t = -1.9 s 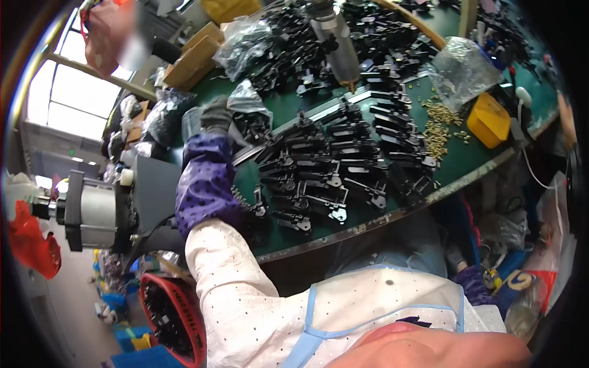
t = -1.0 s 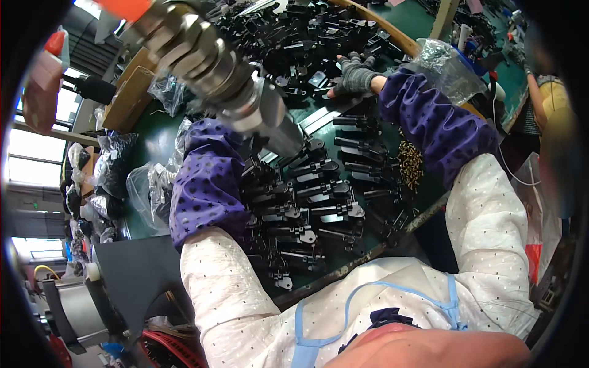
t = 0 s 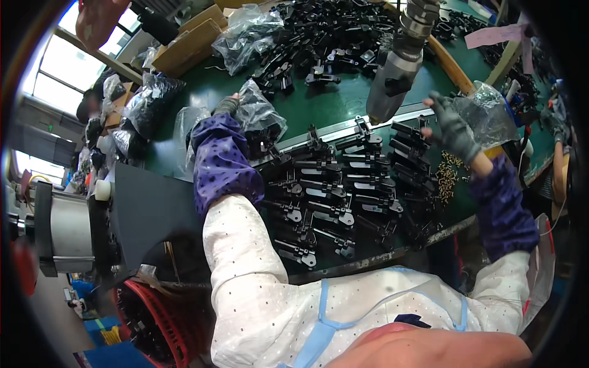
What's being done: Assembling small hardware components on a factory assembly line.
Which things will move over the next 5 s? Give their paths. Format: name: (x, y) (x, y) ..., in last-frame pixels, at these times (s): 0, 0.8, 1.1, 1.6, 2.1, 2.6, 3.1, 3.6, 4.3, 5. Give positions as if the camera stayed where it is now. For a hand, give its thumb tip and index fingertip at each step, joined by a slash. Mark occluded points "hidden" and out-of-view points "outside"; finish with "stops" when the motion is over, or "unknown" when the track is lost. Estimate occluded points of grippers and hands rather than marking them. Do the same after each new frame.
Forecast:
silver pneumatic screwdriver: (394, 81) (394, 81) (394, 81) (394, 81) (394, 81) (394, 81) (394, 81) (375, 74) (375, 82) (348, 77)
clear plastic bag of small black parts: (256, 115) (247, 130) (240, 119) (249, 123) stops
left hand: (236, 92)/(231, 95) (232, 103)/(226, 100) (285, 127)/(288, 122) (284, 132)/(282, 124) (289, 126)/(284, 120) (363, 136)/(348, 132) (358, 144)/(351, 135) (365, 135)/(357, 129) stops
right hand: (424, 131)/(428, 101) (448, 170)/(449, 151) (440, 166)/(437, 157) (438, 157)/(434, 151) (422, 129)/(422, 127) (362, 116)/(358, 113) (364, 131)/(358, 120) (358, 75)/(362, 39) (371, 87)/(368, 75) (341, 85)/(337, 76)

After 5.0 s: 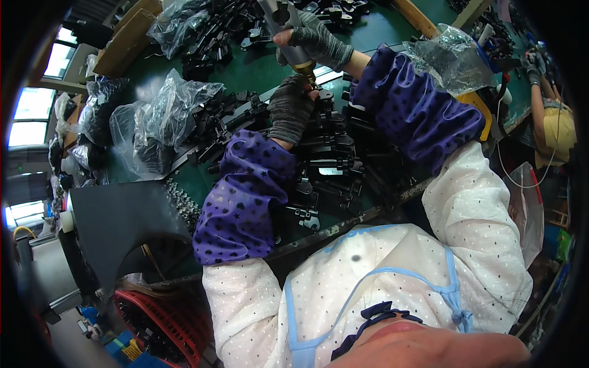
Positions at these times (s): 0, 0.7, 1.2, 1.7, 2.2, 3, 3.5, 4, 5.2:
silver pneumatic screwdriver: (288, 32) (335, 14) (334, 60) (334, 60) (334, 60) (334, 60) (276, 34) (328, 48) (319, 34)
left hand: (316, 94)/(306, 86) (254, 92)/(252, 84) (245, 91)/(245, 84) (241, 94)/(239, 83) (323, 114)/(315, 103) (323, 118)/(312, 109) (324, 117)/(316, 108) (329, 117)/(320, 110) (329, 112)/(321, 106)
right hand: (276, 42)/(273, 34) (350, 46)/(343, 12) (421, 77)/(419, 61) (399, 58)/(395, 54) (339, 99)/(337, 97) (328, 105)/(326, 107) (288, 71)/(282, 4) (322, 43)/(313, 32) (313, 42)/(293, 23)

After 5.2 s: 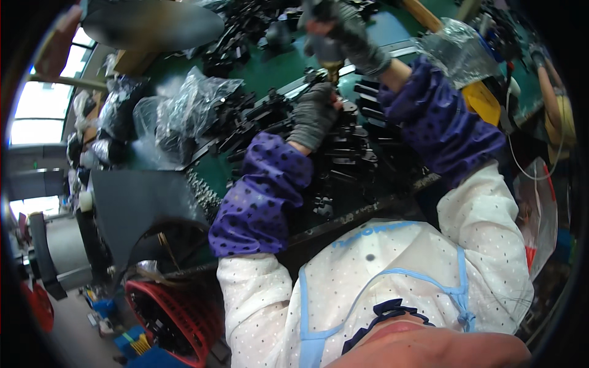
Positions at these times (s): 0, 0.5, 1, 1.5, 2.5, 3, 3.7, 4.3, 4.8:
silver pneumatic screwdriver: (324, 28) (318, 45) (318, 45) (318, 45) (326, 32) (358, 66) (344, 69) (303, 45) (303, 45)
left hand: (341, 104)/(334, 98) (245, 92)/(244, 83) (256, 94)/(252, 87) (339, 128)/(339, 117) (351, 131)/(344, 124) (354, 131)/(344, 124) (350, 134)/(342, 125) (257, 92)/(250, 88) (276, 99)/(273, 85)
right hand: (320, 36)/(302, 21) (418, 60)/(416, 42) (397, 57)/(397, 55) (379, 96)/(375, 93) (300, 35)/outside (340, 72)/(339, 58) (339, 74)/(323, 61) (422, 109)/(422, 100) (422, 104)/(422, 100)

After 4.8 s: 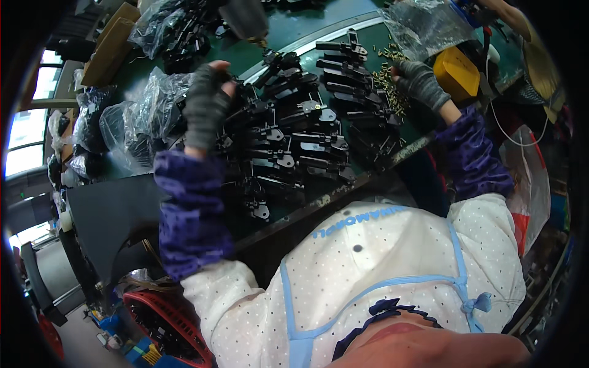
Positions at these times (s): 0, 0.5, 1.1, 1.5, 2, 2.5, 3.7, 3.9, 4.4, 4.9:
silver pneumatic screwdriver: (244, 14) (244, 14) (244, 14) (356, 77) (365, 86) (328, 87) (261, 34) (251, 27) stops
left hand: (237, 86)/(232, 72) (328, 138)/(324, 131) (331, 147)/(330, 129) (334, 147)/(330, 136) (336, 148)/(329, 139) (333, 146)/(328, 134) (235, 150)/(234, 142) (271, 164)/(273, 152) (324, 150)/(321, 137) (328, 163)/(333, 154)
right hand: (395, 77)/(396, 73) (372, 94)/(367, 88) (324, 52)/(330, 21) (340, 92)/(317, 54) (334, 105)/(334, 71) (326, 102)/(305, 70) (365, 164)/(359, 146) (337, 183)/(332, 155) (328, 141)/(326, 131) (345, 156)/(341, 152)

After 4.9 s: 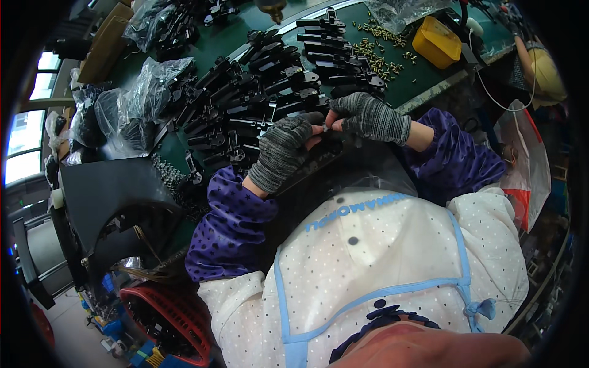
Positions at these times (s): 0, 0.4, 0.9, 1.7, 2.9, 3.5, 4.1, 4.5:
silver pneumatic screwdriver: (271, 4) (271, 4) (271, 4) (347, 68) (340, 80) outside stops
bunch of black metal latches: (279, 63) (279, 63) (279, 63) (279, 63) (279, 63) (269, 62) (263, 44) (267, 15)
black metal latch assembly: (320, 140) (320, 141) (320, 145) (322, 151) (323, 150) (318, 124) (321, 129) (323, 128)
left hand: (317, 138)/(321, 126) (315, 137)/(321, 124) (324, 142)/(323, 124) (327, 147)/(321, 130) (330, 151)/(325, 135) (327, 148)/(342, 109) (327, 150)/(341, 123) (327, 152)/(338, 127)
right hand: (335, 129)/(330, 126) (332, 128)/(327, 127) (320, 87)/(314, 60) (333, 80)/(319, 54) (316, 102)/(316, 75) (277, 64)/(252, 36) (275, 58)/(257, 24) (264, 31)/(252, 12)

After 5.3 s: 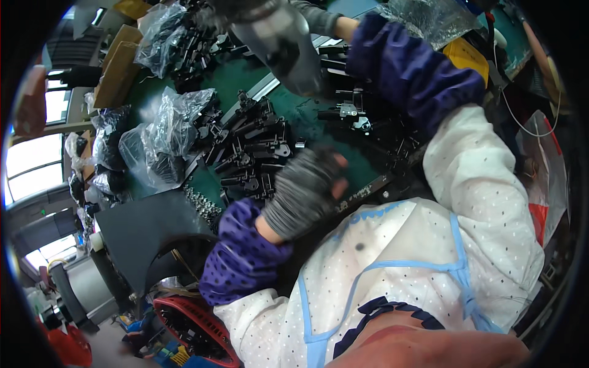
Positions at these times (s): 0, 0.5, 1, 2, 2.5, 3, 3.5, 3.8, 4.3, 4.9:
silver pneumatic screwdriver: (285, 51) (285, 51) (285, 51) (285, 51) (285, 51) (285, 51) (285, 51) (285, 51) (285, 51) (283, 70)
row of black metal latches: (350, 97) (350, 97) (350, 97) (350, 97) (349, 100) (311, 137) (307, 123) stops
left hand: (335, 179)/(335, 158) (359, 208)/(364, 188) (344, 196)/(354, 176) (378, 176)/(401, 144) (385, 175)/(397, 146) (359, 189)/(370, 157) (215, 118)/(210, 117) (222, 97)/(218, 95) (283, 88)/(274, 77) (285, 81)/(276, 78)
right hand: (280, 49)/(273, 41) (301, 96)/(295, 77) (429, 161)/(426, 163) (439, 44)/(430, 21) (330, 81)/(322, 54) (294, 115)/(278, 92) (369, 85)/(368, 80) (353, 68)/(351, 66) (279, 71)/(280, 70) (258, 98)/(234, 49)

